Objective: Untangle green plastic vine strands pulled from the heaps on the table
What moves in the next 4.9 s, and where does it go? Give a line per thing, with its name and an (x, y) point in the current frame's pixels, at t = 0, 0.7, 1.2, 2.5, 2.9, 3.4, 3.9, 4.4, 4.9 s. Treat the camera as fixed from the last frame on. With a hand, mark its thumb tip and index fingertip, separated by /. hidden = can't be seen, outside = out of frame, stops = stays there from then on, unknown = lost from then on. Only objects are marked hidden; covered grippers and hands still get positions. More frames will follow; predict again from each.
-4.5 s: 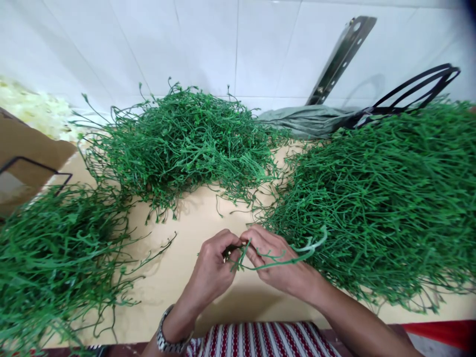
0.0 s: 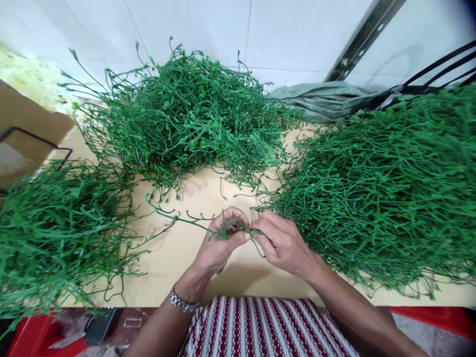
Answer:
long branched green plastic vine stem: (222, 232) (231, 237) (226, 243) (228, 221) (227, 231) (227, 232) (231, 220) (236, 234) (224, 227)
left hand: (254, 234)/(245, 227) (251, 238)/(251, 236) (249, 239)/(245, 248) (265, 222)/(260, 217) (259, 221)/(258, 222) (258, 218)/(257, 219) (262, 224)/(260, 211) (252, 225)/(249, 238) (258, 222)/(251, 235)
right hand: (260, 232)/(251, 234) (252, 239)/(267, 247) (256, 240)/(264, 251) (266, 215)/(263, 223) (259, 226)/(256, 224) (262, 222)/(258, 227) (262, 226)/(257, 228) (265, 228)/(259, 232) (259, 230)/(255, 239)

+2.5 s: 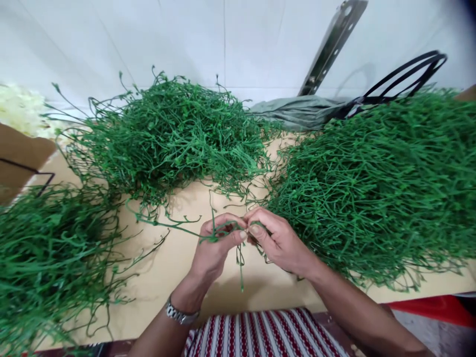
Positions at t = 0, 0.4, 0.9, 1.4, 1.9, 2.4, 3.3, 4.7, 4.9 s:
long branched green plastic vine stem: (216, 235) (216, 246) (216, 247) (219, 233) (226, 247) (212, 242) (208, 235) (201, 263) (206, 266)
left hand: (251, 233)/(246, 228) (246, 232)/(245, 234) (245, 229)/(244, 231) (248, 235)/(246, 222) (241, 236)/(239, 251) (244, 234)/(239, 248) (238, 220)/(239, 230) (234, 244)/(235, 243) (234, 246)/(236, 249)
right hand: (251, 226)/(249, 234) (247, 237)/(244, 235) (249, 233)/(247, 238) (250, 236)/(246, 239) (254, 238)/(249, 243) (246, 241)/(244, 251) (239, 244)/(233, 234) (240, 248)/(235, 255) (242, 249)/(241, 257)

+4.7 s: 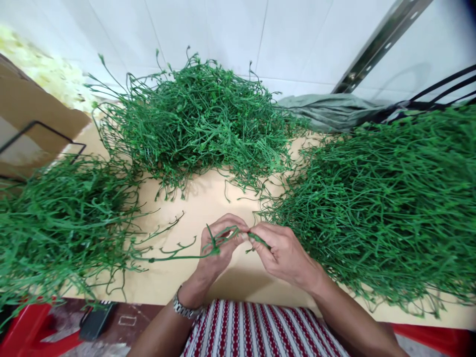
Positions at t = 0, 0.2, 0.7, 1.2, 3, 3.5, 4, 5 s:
long branched green plastic vine stem: (214, 247) (218, 251) (218, 250) (228, 261) hidden hidden hidden hidden
left hand: (248, 235)/(249, 233) (247, 237)/(248, 240) (245, 231)/(246, 235) (256, 243)/(251, 255) unknown
right hand: (254, 240)/(247, 245) (255, 241)/(252, 249) (254, 238)/(245, 240) (265, 249)/(273, 255) (374, 193)/(353, 184) (336, 195)/(333, 180) (348, 192)/(340, 178) (360, 9)/(334, 34)

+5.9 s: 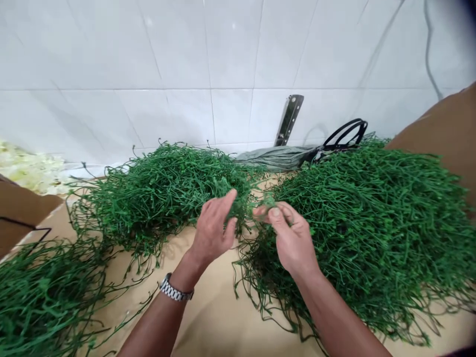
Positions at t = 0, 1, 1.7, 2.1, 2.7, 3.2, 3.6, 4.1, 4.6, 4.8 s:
tangled green plastic vine sprig: (266, 206) (271, 212) hidden hidden (209, 328) (232, 306) (239, 318) (249, 331) (247, 319) (252, 322)
left hand: (233, 219)/(241, 196) (239, 215)/(249, 199) (221, 179)/(218, 163) (229, 173)/(224, 166) (210, 307)/(212, 310) (219, 313)/(223, 328) (230, 326)/(237, 331) (240, 323)/(248, 326) (240, 320)/(250, 317) (251, 327)/(255, 321)
right hand: (268, 210)/(259, 216) (283, 223)/(272, 223) unknown

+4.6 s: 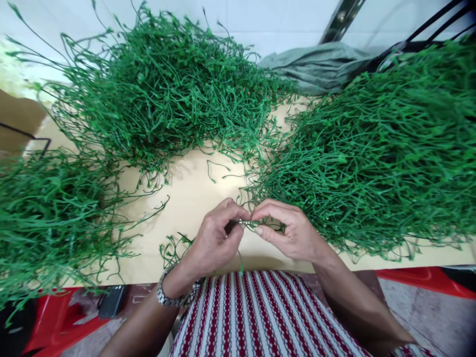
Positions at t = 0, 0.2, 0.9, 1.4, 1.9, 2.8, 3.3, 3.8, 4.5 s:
tangled green plastic vine sprig: (249, 225) (253, 227) (250, 234) (250, 224) (251, 215) (255, 221) (254, 216) (251, 208) (252, 214)
left hand: (242, 225)/(252, 224) (251, 231)/(256, 227) (243, 235)/(251, 242) (252, 221)/(257, 228) (246, 218)/(253, 220) (247, 221)/(244, 237) (249, 204)/(259, 207) (241, 211)/(253, 195) (245, 210)/(256, 213)
right hand: (256, 228)/(252, 224) (256, 228)/(254, 228) (261, 232)/(259, 241) (264, 217)/(261, 219) (257, 218)/(247, 214) (262, 221)/(260, 231) (273, 208)/(261, 214) (249, 214)/(248, 201) (258, 212)/(251, 215)

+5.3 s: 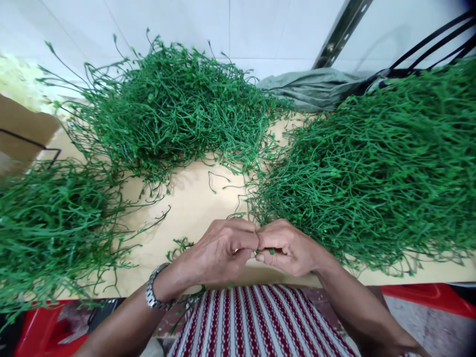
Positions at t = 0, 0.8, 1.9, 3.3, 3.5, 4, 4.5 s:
tangled green plastic vine sprig: (259, 252) (255, 219) (256, 237) (249, 242) (260, 225) (237, 217) (244, 216)
left hand: (249, 249)/(243, 268) (248, 214)/(253, 214) (245, 230)/(244, 240) (238, 205)/(231, 209) (231, 194)/(224, 196) (246, 198)/(243, 201) (231, 216)/(244, 209)
right hand: (257, 256)/(268, 264) (249, 217)/(245, 208) (266, 235)/(273, 244) (250, 242)/(250, 256) (271, 230)/(267, 242) (241, 226)/(234, 214) (243, 221)/(244, 219)

